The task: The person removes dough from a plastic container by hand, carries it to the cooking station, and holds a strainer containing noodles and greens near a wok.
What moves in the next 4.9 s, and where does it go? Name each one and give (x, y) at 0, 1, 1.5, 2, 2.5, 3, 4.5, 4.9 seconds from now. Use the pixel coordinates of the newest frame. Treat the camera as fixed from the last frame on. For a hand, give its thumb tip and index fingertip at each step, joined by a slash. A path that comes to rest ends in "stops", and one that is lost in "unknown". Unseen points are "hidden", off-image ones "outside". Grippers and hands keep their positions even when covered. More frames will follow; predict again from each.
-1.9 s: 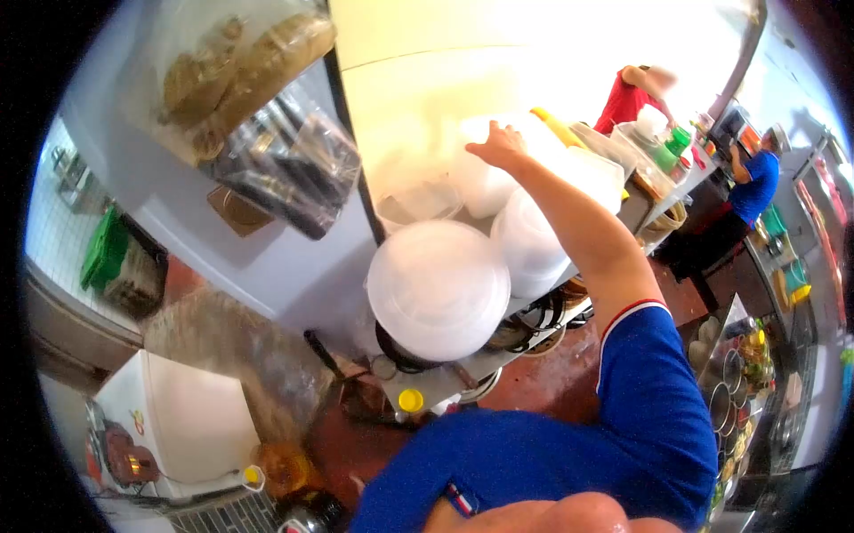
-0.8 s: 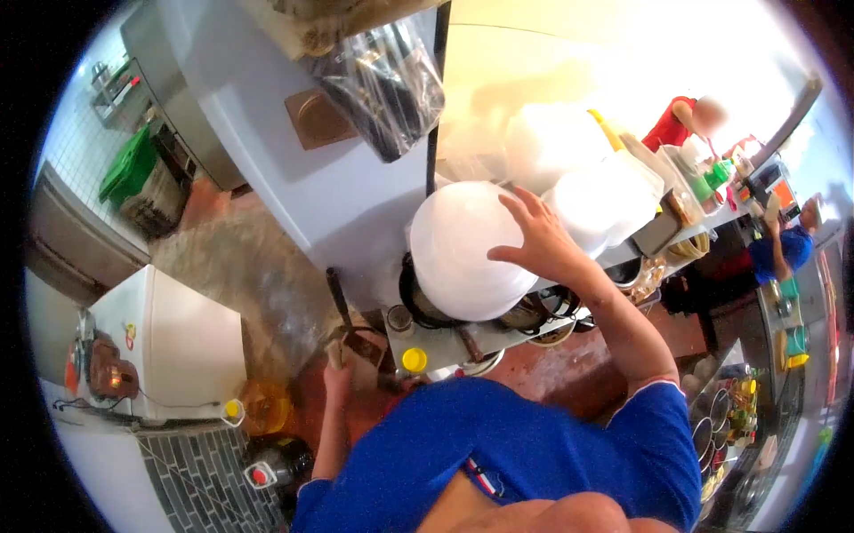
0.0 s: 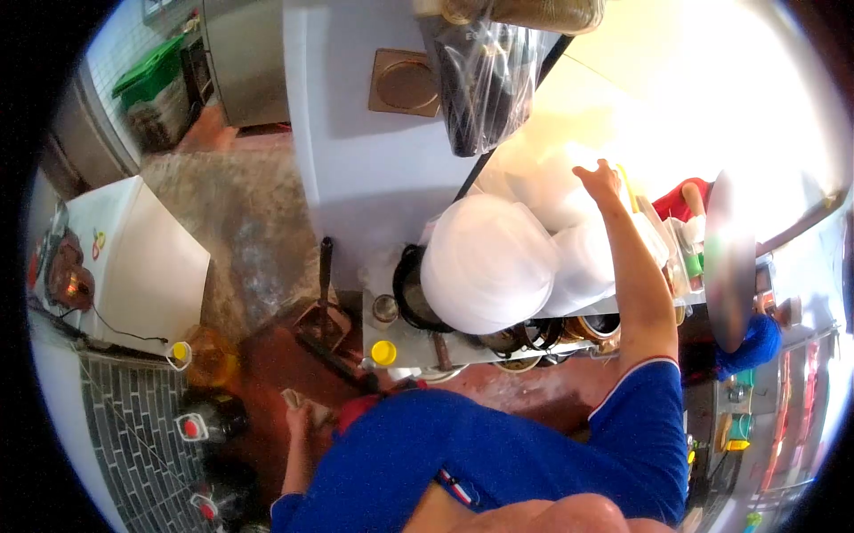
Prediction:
crumpled beige cloth: (307, 406) (295, 370) (385, 334) (389, 363) (375, 379) (380, 385) (326, 371) (359, 373)
clear rectangular plastic container: hidden (623, 194) (443, 310) (421, 351) (408, 359) (422, 375) (325, 334) (375, 339)
left hand: (308, 404)/(302, 399) (296, 358)/(301, 361) (387, 320)/(390, 305) (411, 332)/(416, 316) (408, 343)/(412, 325) (397, 355)/(403, 337) (312, 346)/(318, 330) (354, 369)/(363, 335)
right hand: (576, 172)/(603, 163) (649, 178)/(626, 170) (498, 316)/(472, 295) (431, 390)/(454, 331) (419, 403)/(444, 337) (435, 406)/(449, 348) (551, 192)/(578, 170) (521, 288)/(557, 237)

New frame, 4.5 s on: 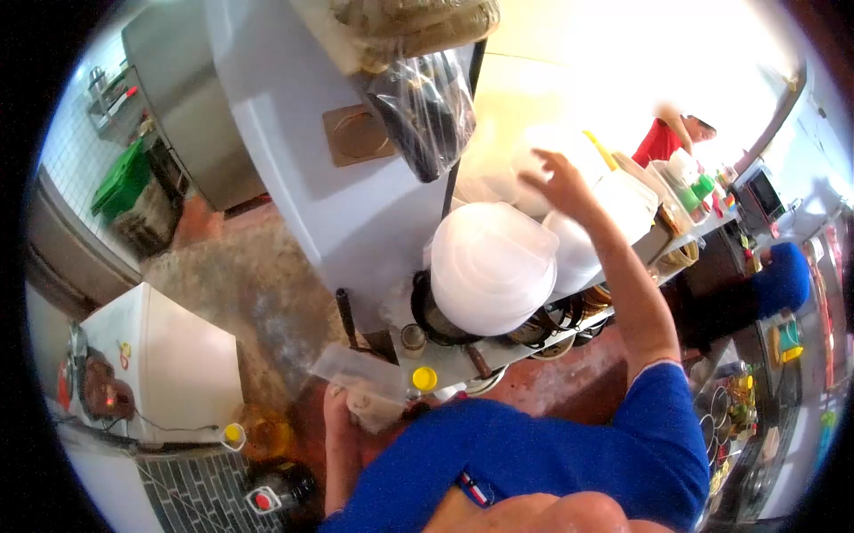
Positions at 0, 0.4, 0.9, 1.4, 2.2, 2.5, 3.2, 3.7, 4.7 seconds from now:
crumpled beige cloth: (372, 408) (401, 399) (447, 436) (475, 503) outside outside outside outside hidden
clear rectangular plastic container: (362, 374) (407, 365) (476, 416) (506, 487) outside outside outside outside hidden
clear rectangular plastic container: (523, 237) (506, 230) (492, 411) (525, 455) outside outside outside outside outside
left hand: (353, 389)/(354, 373) (395, 397)/(395, 364) (460, 421)/(464, 404) (489, 489)/(494, 478) outside outside outside outside unknown
right hand: (521, 183)/(540, 153) (521, 279)/(538, 222) (530, 445)/(510, 406) (559, 514)/(544, 494) outside outside outside outside outside

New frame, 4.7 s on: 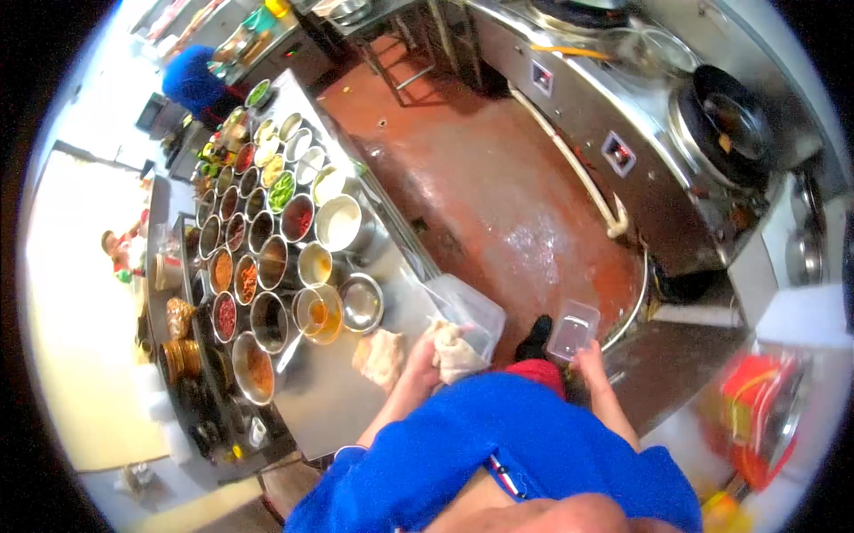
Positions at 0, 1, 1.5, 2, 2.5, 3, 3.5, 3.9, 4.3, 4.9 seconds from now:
crumpled beige cloth: (454, 352) (468, 171) (401, 97) (390, 55) (387, 28) (356, 15) (350, 23) (317, 62) (295, 75) (340, 54)
clear rectangular plastic container: (464, 314) (470, 149) (409, 88) (392, 56) (399, 24) (381, 5) (396, 6) (390, 18) (371, 4) (372, 8)
clear rectangular plastic container: (574, 330) (572, 195) (495, 116) (448, 35) (396, 12) (386, 2) (397, 0) (395, 8) outside (389, 6)
large empty steel bowl: (347, 11) (347, 11) (347, 11) (347, 11) (347, 11) (347, 11) (342, 12) (294, 63) (267, 87) (269, 90)
left hand: (446, 328)/(461, 326) (454, 152)/(464, 149) (386, 88)/(397, 83) (381, 50)/(384, 49) (386, 22)/(389, 23) (354, 9)/(357, 9) (341, 21)/(345, 20) (304, 65)/(308, 63) (282, 79)/(287, 76) (329, 57)/(334, 52)
right hand: (578, 350)/(583, 339) (586, 207)/(587, 201) (511, 120)/(512, 118) (456, 33)/(456, 33) (402, 7)/(400, 8) outside outside (398, 9)/(397, 10) outside (391, 4)/(392, 5)

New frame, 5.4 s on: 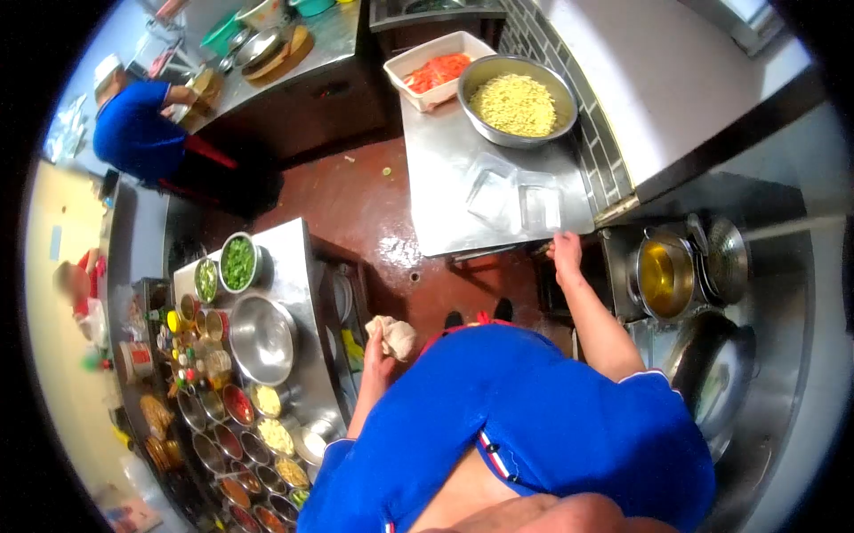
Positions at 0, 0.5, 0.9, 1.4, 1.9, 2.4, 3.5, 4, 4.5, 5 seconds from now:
crumpled beige cloth: (395, 337) (414, 318) (440, 329) (585, 393) (618, 421) (650, 406) (686, 405) (704, 414) (709, 421) (699, 410)
long steel ladle: (711, 393) (711, 393) (711, 393) (711, 393) (713, 403) (720, 403) (704, 426) stops
noodles with leafy greens: (705, 391) (705, 391) (705, 391) (705, 391) (705, 391) (711, 392) stops
left hand: (378, 325)/(389, 322) (409, 306)/(418, 305) (432, 344)/(437, 320) (586, 373)/(592, 372) (626, 412)/(622, 413) (658, 396)/(656, 400) (698, 394)/(695, 397) (710, 408)/(708, 414) (717, 407)/(718, 415) (705, 404)/(704, 397)
right hand: (555, 234)/(559, 233) (548, 234)/(552, 230) (519, 337)/(518, 333) (686, 432)/(695, 427) (679, 477)/(691, 468) (689, 465)/(694, 460) (651, 476)/(666, 473) stops

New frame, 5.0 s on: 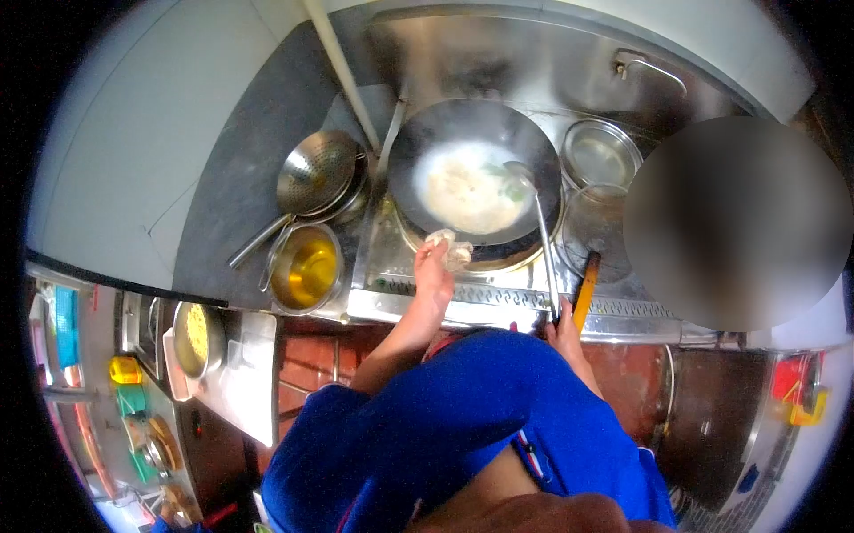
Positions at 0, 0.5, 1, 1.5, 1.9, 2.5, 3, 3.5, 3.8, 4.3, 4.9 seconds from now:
crumpled beige cloth: (451, 249) (456, 253) (461, 280) (503, 293) (545, 278) (550, 273) (576, 267) (527, 275) (462, 307) (468, 279) (476, 291)
long steel ladle: (536, 197) (537, 193) (545, 122) (599, 135) (637, 154) (637, 158) (652, 173) (637, 173) (605, 150) (537, 224) (543, 207)
black wok: (474, 172) (475, 171) (480, 189) (520, 196) (552, 193) (554, 190) (576, 182) (545, 169) (483, 196) (480, 184) (486, 188)
noodles with leafy greens: (475, 189) (485, 181) (489, 202) (554, 213) (595, 217) (621, 235) (630, 250) (630, 250) (630, 250) (630, 250) (623, 243)
left hand: (441, 242)/(436, 239) (462, 242)/(459, 240) (465, 270)/(465, 268) (507, 285)/(503, 275) (552, 274)/(550, 260) (557, 272)/(550, 261) (583, 276)/(573, 258) (540, 285)/(528, 268) (466, 298)/(461, 290) (470, 271)/(465, 258) (479, 285)/(472, 276)
right hand: (552, 324)/(561, 298) (559, 310)/(567, 286) (579, 173)/(580, 170) (627, 191)/(626, 188) (648, 203)/(649, 203) (648, 211)/(648, 211) (658, 223)/(657, 219) (639, 230)/(639, 206) (596, 259)/(599, 229) (541, 303)/(537, 286) (598, 350)/(605, 344)

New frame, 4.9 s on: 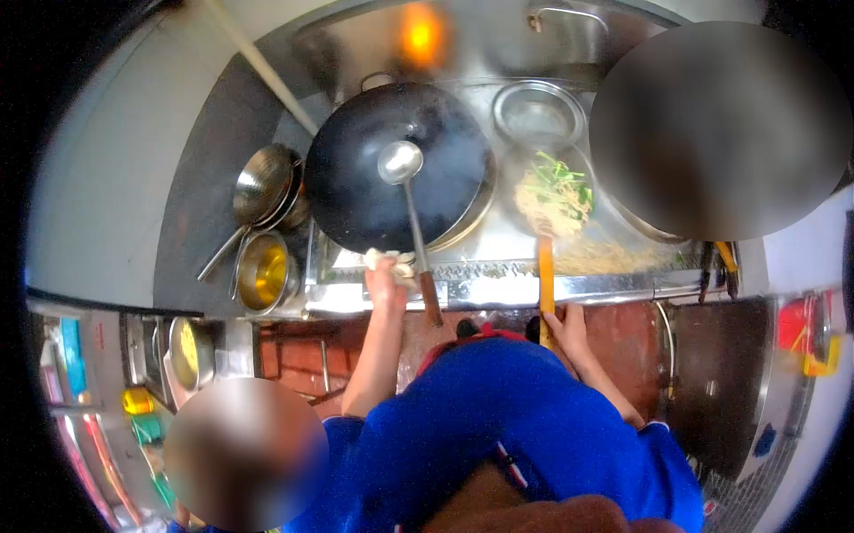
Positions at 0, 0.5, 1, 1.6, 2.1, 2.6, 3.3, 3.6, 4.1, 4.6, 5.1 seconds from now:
crumpled beige cloth: (391, 266) (394, 255) (393, 232) (389, 328) (410, 376) (417, 364) (413, 376) (415, 376) (418, 357) (431, 349) (437, 342)
mesh strainer with yellow wooden handle: (548, 195) (549, 188) (564, 146) (546, 125) (533, 116) (536, 116) (543, 119) (540, 116) (557, 143) (616, 211) (634, 213)
noodles with leafy greens: (554, 196) (563, 193) (576, 146) (550, 126) (537, 113) (541, 112) (550, 115) (547, 116) (567, 141) (611, 206) (630, 205)
left hand: (391, 259)/(386, 253) (394, 246)/(393, 241) (395, 223)/(394, 217) (383, 319)/(383, 314) (401, 366)/(410, 359) (413, 353)/(423, 347) (411, 368)/(417, 365) (413, 367)/(420, 362) (416, 350)/(419, 346) (431, 340)/(435, 337) (440, 332)/(442, 323)
right hand: (544, 313)/(554, 307) (557, 301)/(558, 300) (582, 288)/(586, 285) (578, 231)/(580, 231) (557, 180)/(557, 184) (565, 181)/(564, 185) (572, 181)/(573, 184) (561, 179)/(563, 183) (599, 256)/(599, 255) (655, 358)/(655, 346) (652, 366)/(657, 351)

